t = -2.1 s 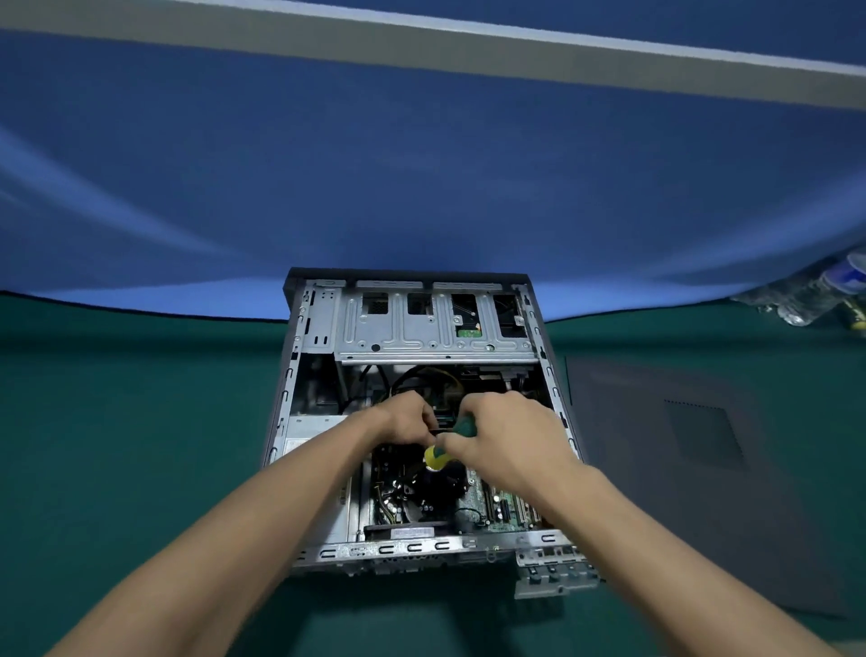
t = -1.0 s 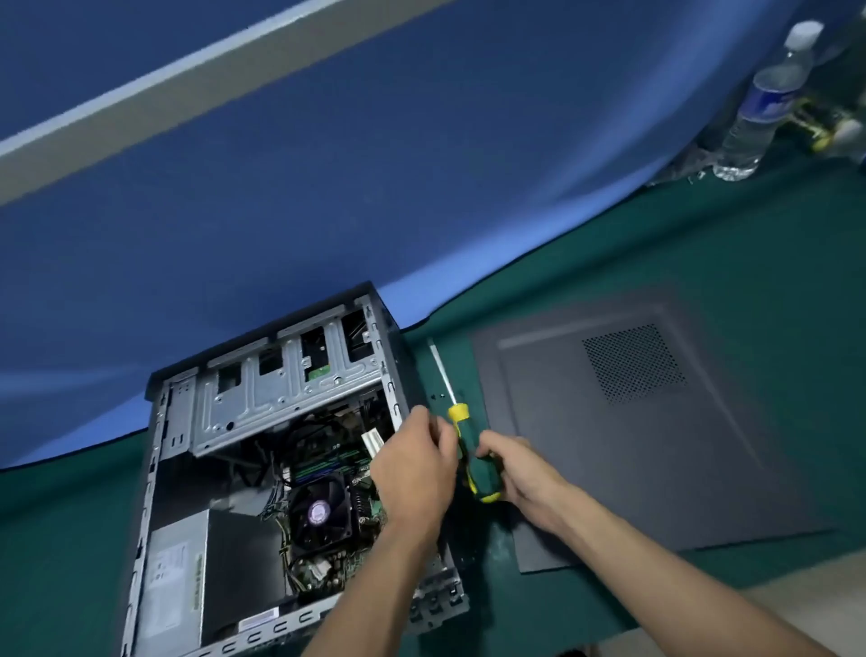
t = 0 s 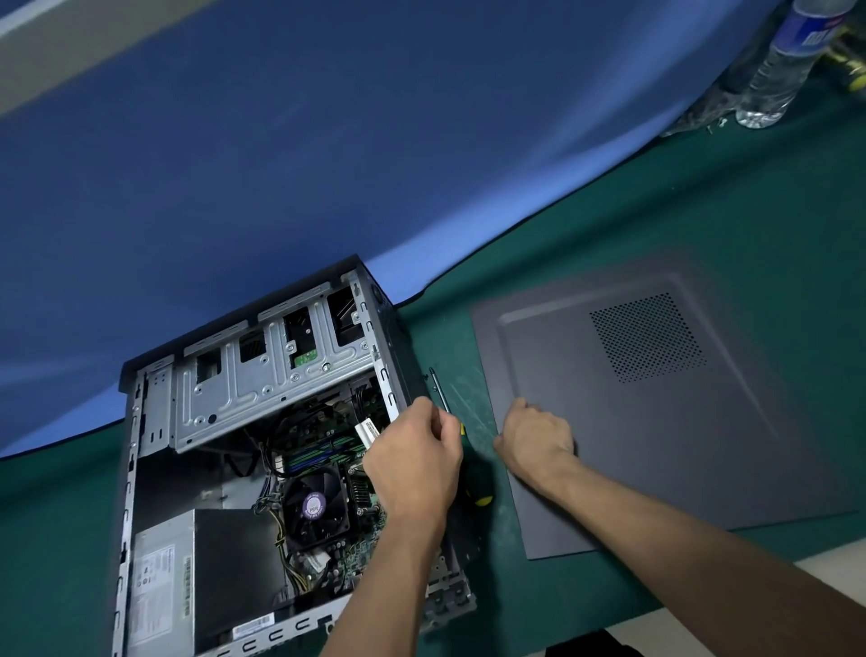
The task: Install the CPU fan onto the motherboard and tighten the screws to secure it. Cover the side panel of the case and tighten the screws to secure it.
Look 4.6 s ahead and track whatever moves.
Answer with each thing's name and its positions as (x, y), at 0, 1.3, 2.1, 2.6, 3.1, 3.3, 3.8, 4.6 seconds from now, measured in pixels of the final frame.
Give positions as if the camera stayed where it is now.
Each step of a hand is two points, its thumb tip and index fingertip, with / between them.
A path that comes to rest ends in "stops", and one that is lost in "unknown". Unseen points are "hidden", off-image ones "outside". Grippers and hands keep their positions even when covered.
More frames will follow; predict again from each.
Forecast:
dark gray vented side panel: (647, 404) (628, 400) (507, 422) (334, 409) (262, 477) (272, 493) (279, 492) (291, 491)
left hand: (440, 420)/(436, 438) (432, 405)/(427, 441) (399, 343)/(407, 352) (96, 356)/(148, 387) (84, 466)/(96, 519) (101, 473)/(116, 519) (117, 496)/(112, 526) (149, 489)/(132, 459)
right hand: (504, 429)/(520, 411) (482, 410)/(514, 351) (491, 353)/(491, 363) (444, 287)/(479, 311) (362, 358)/(397, 385) (368, 375)/(393, 412) (351, 374)/(407, 390) (364, 373)/(408, 384)

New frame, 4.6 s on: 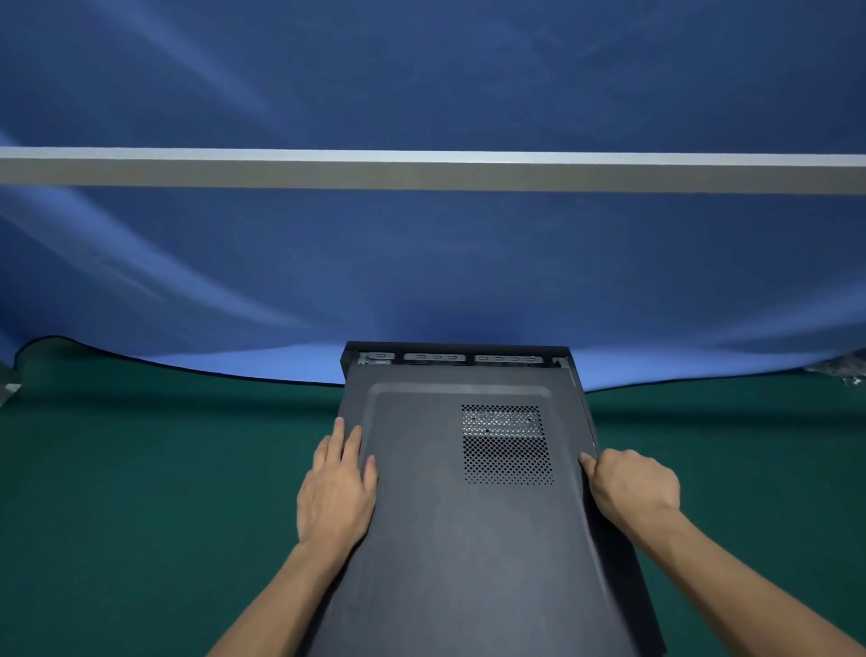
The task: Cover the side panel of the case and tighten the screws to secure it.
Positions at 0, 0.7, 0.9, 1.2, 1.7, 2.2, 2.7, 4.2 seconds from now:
dark gray vented side panel: (471, 512) (470, 512) (468, 521) (467, 523) (471, 500) (467, 495) (469, 488) (468, 495)
left hand: (371, 451)/(356, 421) (378, 449)/(356, 414) (373, 459)/(329, 431) (375, 459)/(336, 425) (377, 443)/(341, 412) (378, 437)/(341, 406) (386, 440)/(361, 402) (382, 423)/(367, 403)
right hand: (584, 443)/(605, 469) (550, 446)/(580, 416) (555, 461)/(598, 437) (559, 462)/(591, 434) (552, 446)/(582, 418) (538, 440)/(560, 404) (534, 437)/(561, 401) (545, 422)/(567, 399)

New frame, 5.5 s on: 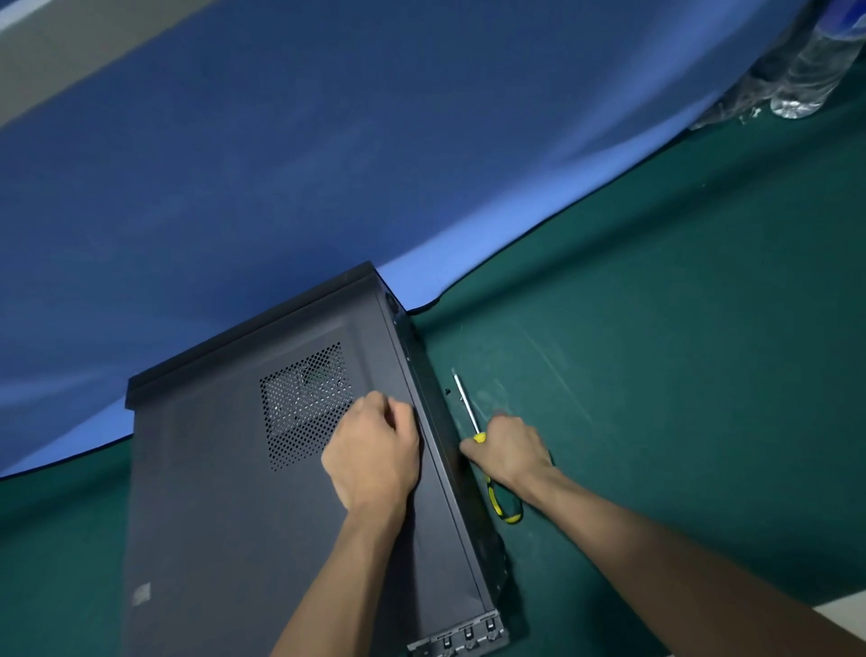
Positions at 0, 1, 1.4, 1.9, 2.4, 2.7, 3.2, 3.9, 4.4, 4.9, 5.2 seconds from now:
green and yellow screwdriver: (482, 443) (480, 385) (496, 399) (490, 411) (342, 584) outside outside outside outside outside outside
small metal screw: hidden hidden (474, 405) (438, 395) (240, 578) outside outside outside outside outside outside
left hand: (388, 402)/(390, 432) (386, 402)/(386, 431) (387, 400)/(388, 431) (395, 404)/(414, 408) (231, 577)/(276, 586) outside outside outside outside outside outside
right hand: (468, 439)/(491, 438) (474, 389)/(479, 389) (485, 390)/(479, 404) (442, 394)/(439, 406) (248, 567)/(257, 589) outside outside outside outside outside outside

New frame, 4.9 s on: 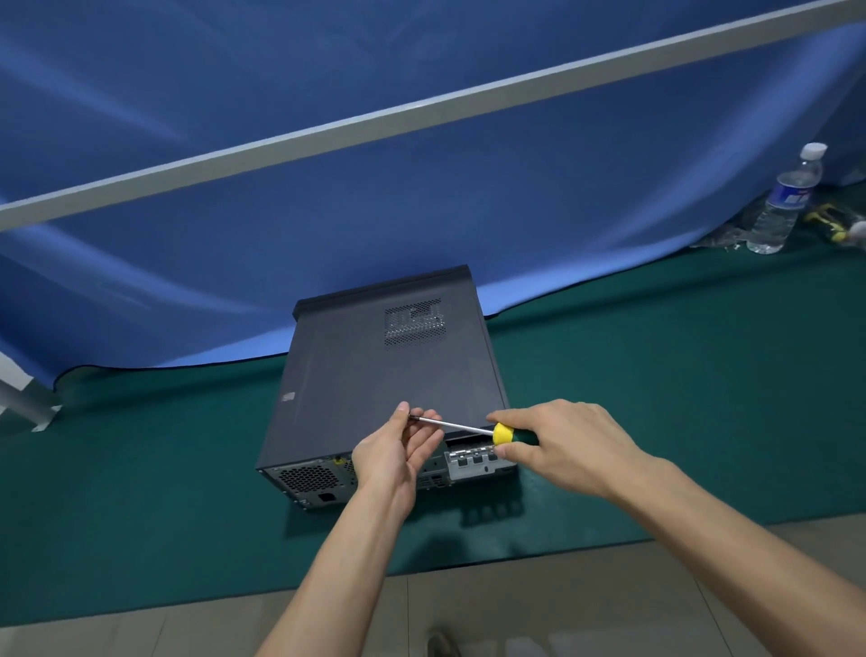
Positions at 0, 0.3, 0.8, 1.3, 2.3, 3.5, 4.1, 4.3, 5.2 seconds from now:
green and yellow screwdriver: (503, 433) (526, 469) (570, 504) (552, 508) (513, 521) (508, 526) (513, 521) stops
small metal screw: (411, 417) (444, 436) (498, 438) stops
left hand: (408, 405)/(421, 415) (444, 421)/(457, 430) (500, 445)/(518, 443) (497, 442)/(516, 438) (499, 441)/(518, 447) (515, 466)/(505, 478) (514, 463)/(516, 471) stops
right hand: (490, 436)/(480, 410) (509, 472)/(539, 479) (555, 500)/(572, 532) (540, 499)/(551, 531) (506, 485)/(476, 523) (486, 505)/(484, 527) (508, 489)/(480, 520) (491, 501)/(485, 533) (509, 495)/(486, 530)

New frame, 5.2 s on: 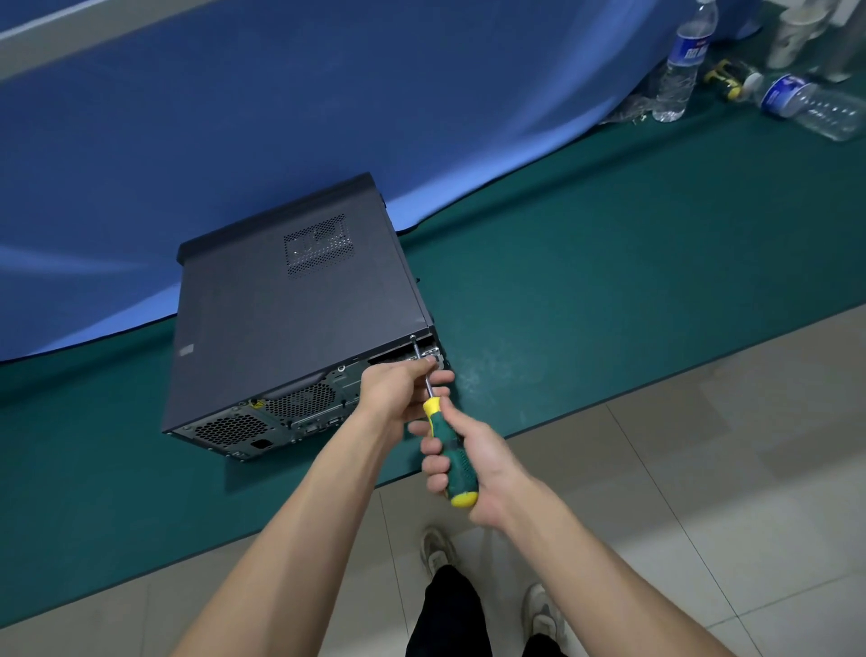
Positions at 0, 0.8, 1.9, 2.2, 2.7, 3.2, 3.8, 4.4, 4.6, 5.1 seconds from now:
green and yellow screwdriver: (437, 419) (441, 417) (446, 419) (445, 421) (469, 316) (440, 254) (429, 267) (452, 246) (460, 221) (423, 262)
small metal screw: (418, 279) (418, 279) (418, 279) (418, 279) hidden hidden hidden (429, 263) (428, 229) (380, 252)
left hand: (435, 361)/(439, 368) (441, 365)/(445, 381) (443, 361)/(436, 380) (444, 357)/(446, 379) (408, 262)/(430, 295) (369, 231)/(363, 248) (376, 242)/(367, 245) (373, 224)/(373, 237) (376, 212)/(385, 205) (371, 244)/(386, 243)
right hand: (433, 397)/(412, 434) (436, 391)/(401, 420) (428, 405)/(420, 436) (430, 404)/(419, 438) (465, 335)/(467, 340) (425, 263)/(421, 268) (418, 275)/(419, 277) (426, 257)/(427, 255) (421, 222)/(434, 225) (371, 249)/(368, 256)

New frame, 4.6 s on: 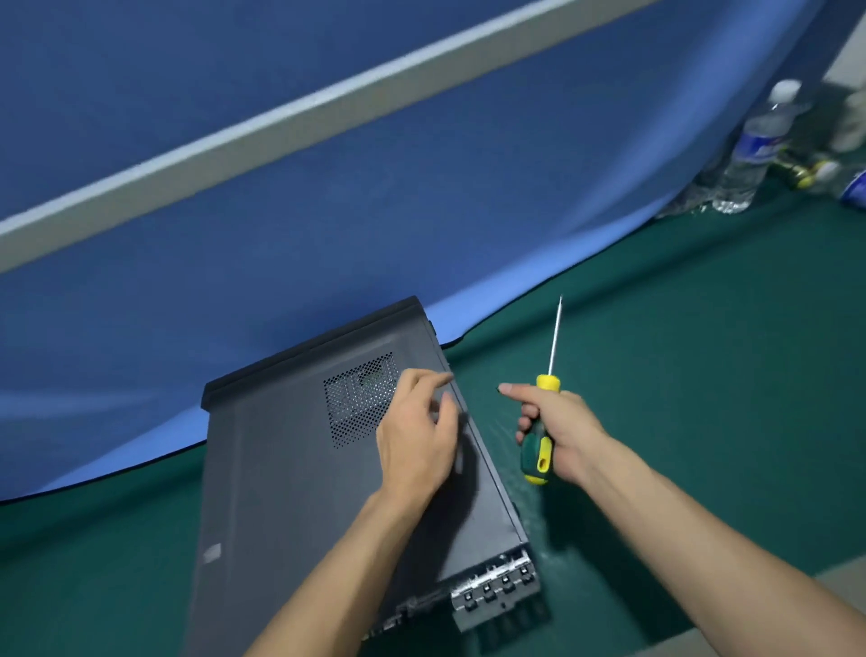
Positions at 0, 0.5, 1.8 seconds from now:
green and yellow screwdriver: (547, 390) (545, 524) outside
small metal screw: (501, 389) (494, 539) outside
left hand: (448, 392)/(456, 377) (479, 515)/(506, 525) outside
right hand: (496, 390)/(513, 393) (471, 505)/(470, 519) outside

